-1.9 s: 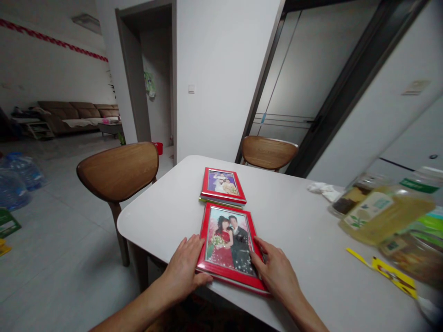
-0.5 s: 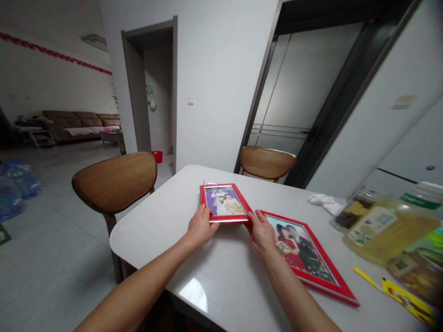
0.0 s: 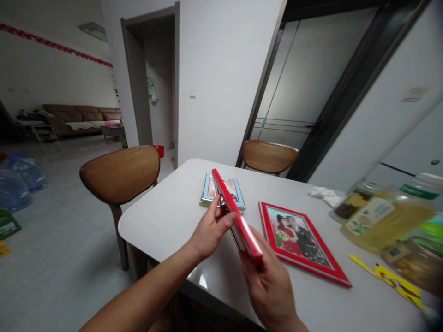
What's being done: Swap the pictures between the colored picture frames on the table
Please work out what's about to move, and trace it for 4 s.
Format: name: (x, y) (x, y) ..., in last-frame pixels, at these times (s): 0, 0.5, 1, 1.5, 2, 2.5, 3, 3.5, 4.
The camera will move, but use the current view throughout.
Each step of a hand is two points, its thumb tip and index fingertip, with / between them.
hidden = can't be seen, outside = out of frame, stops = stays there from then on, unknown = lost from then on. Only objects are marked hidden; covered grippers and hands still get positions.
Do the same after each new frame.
red picture frame for purple photo: (235, 214) (229, 248) (226, 250) stops
left hand: (235, 213)/(225, 193) (211, 250)/(207, 220) (199, 247)/(200, 225) stops
right hand: (246, 253)/(243, 227) (219, 287)/(204, 257) (207, 285)/(201, 258) (248, 254)/(242, 249) (236, 238)/(234, 234) (211, 227)/(211, 230) (222, 225)/(219, 217) (224, 266)/(219, 264) (224, 264)/(219, 262)

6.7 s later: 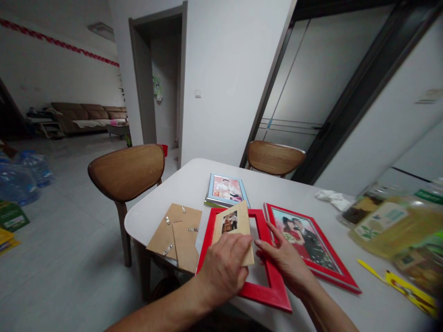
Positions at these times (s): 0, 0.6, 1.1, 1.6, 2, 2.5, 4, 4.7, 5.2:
red picture frame for purple photo: (242, 255) (236, 254) (237, 255) (237, 255) (237, 255) (237, 255) (234, 252) (231, 248) (231, 248)
purple wedding photo with cream paper backing: (233, 234) (203, 239) (205, 239) (207, 230) (231, 232) (243, 253) (234, 250) (230, 248) (230, 248)
left hand: (242, 264)/(256, 238) (183, 244)/(184, 226) (200, 264)/(203, 240) (209, 254)/(222, 230) (221, 234)/(217, 216) (225, 271)/(226, 242) (208, 251)/(215, 224) (186, 250)/(188, 224) (160, 254)/(166, 231)
right hand: (256, 238)/(266, 222) (260, 248)/(265, 238) (242, 243)/(242, 232) (224, 223)/(222, 210) (246, 232)/(240, 221) (258, 244)/(252, 231) (256, 250)/(251, 239) (244, 245)/(238, 236) (176, 258)/(175, 234)

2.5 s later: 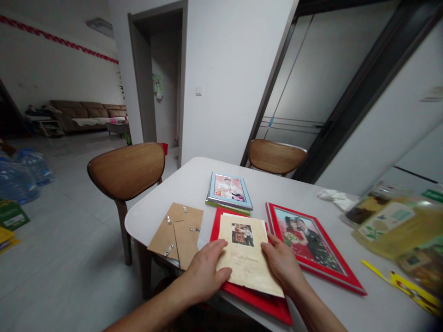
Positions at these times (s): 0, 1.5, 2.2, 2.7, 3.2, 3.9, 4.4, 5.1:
red picture frame for purple photo: (244, 258) (237, 253) (234, 249) stops
brown backing board of red frame: (178, 233) (178, 233) (178, 233) (176, 234) (217, 237) (233, 243) stops
purple wedding photo with cream paper backing: (246, 253) (237, 250) (233, 248) (233, 248) (233, 248) hidden hidden hidden
left hand: (228, 272)/(228, 242) (209, 251)/(217, 223) (187, 250)/(189, 224) (160, 254)/(166, 231) (207, 264)/(207, 242) (226, 267)/(225, 250) (229, 286)/(225, 250) unknown
right hand: (261, 244)/(255, 230) (259, 250)/(254, 238) (246, 245)/(240, 235) (177, 259)/(176, 233) (237, 260)/(229, 234) (249, 266)/(239, 256) (239, 275)/(230, 263) (252, 244)/(249, 240)

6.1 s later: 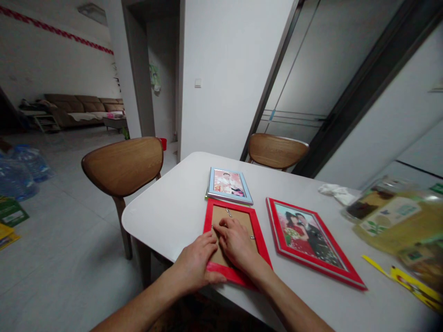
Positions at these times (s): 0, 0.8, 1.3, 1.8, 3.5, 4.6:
red picture frame for purple photo: (233, 242) (234, 241) (235, 244) (270, 224) (315, 236) (315, 236)
brown backing board of red frame: (233, 239) (233, 239) (235, 241) (259, 219) hidden hidden
light blue picture frame: (229, 184) (229, 184) (229, 184) (229, 184) (232, 191) (234, 244)
left hand: (225, 285)/(223, 248) (222, 283)/(219, 258) (236, 290)/(234, 267) (265, 272)/(256, 258) (228, 214)/(228, 202) (206, 238)/(205, 216)
right hand: (219, 234)/(213, 230) (229, 207)/(232, 210) (266, 232)/(264, 224) (251, 240)/(237, 225) unknown

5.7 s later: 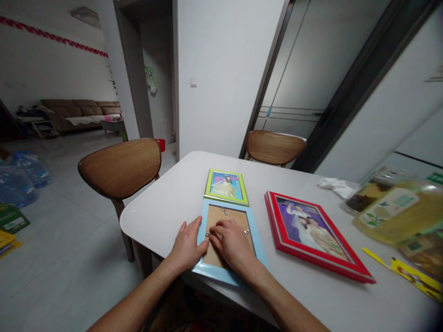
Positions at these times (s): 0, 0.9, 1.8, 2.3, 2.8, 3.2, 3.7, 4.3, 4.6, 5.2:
light blue picture frame: (229, 240) (229, 244) (228, 245) (229, 247) (232, 252) (231, 248) (232, 254) stops
brown backing board of blue frame: (229, 237) (229, 237) (229, 237) (229, 238) (190, 222) (175, 230) (164, 232) stops
pink wedding photo with cream paper backing: hidden hidden hidden hidden (233, 243) (233, 243) (234, 235) (195, 229) (197, 231) (205, 211)
left hand: (206, 239)/(204, 217) (206, 241)/(204, 217) (206, 240)/(203, 218) (209, 238)/(208, 225) (176, 215)/(175, 218) (162, 222)/(160, 212) (246, 274)/(250, 240) (178, 239)/(173, 222) (182, 251)/(181, 228) (191, 236)/(200, 217)
right hand: (214, 233)/(212, 235) (226, 212)/(224, 211) (228, 259)/(224, 250) (238, 246)/(233, 231) (249, 238)/(249, 227) (259, 245)/(261, 229) (257, 236)/(267, 218) (258, 245)/(261, 233) (256, 245)/(256, 234) (214, 219)/(220, 200)

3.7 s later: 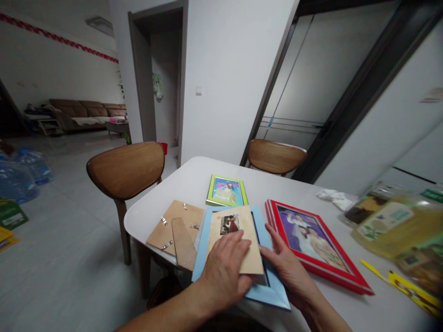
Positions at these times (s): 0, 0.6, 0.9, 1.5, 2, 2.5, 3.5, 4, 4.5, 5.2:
brown backing board of blue frame: (177, 232) (177, 232) (177, 232) (177, 232) (177, 232) (177, 232) (177, 232) (176, 230) (209, 238) (229, 239)
pink wedding photo with cream paper backing: (235, 240) (197, 232) (199, 234) (208, 214) (241, 243) (239, 247) (232, 245) (235, 249) (235, 249) hidden
left hand: (247, 277)/(252, 244) (181, 241)/(176, 224) (184, 253)/(184, 230) (194, 238)/(204, 220) (214, 242)/(210, 223) (217, 268)/(219, 242) (217, 266)/(223, 251) (158, 256)/(163, 231) (204, 267)/(203, 238) (224, 270)/(223, 252)
right hand: (258, 240)/(267, 225) (258, 251)/(260, 239) (256, 251)/(257, 240) (217, 222)/(223, 205) (256, 235)/(260, 221) (255, 236)/(257, 223) (244, 239)/(244, 232) (181, 255)/(186, 239) (230, 263)/(222, 243) (245, 270)/(238, 254)

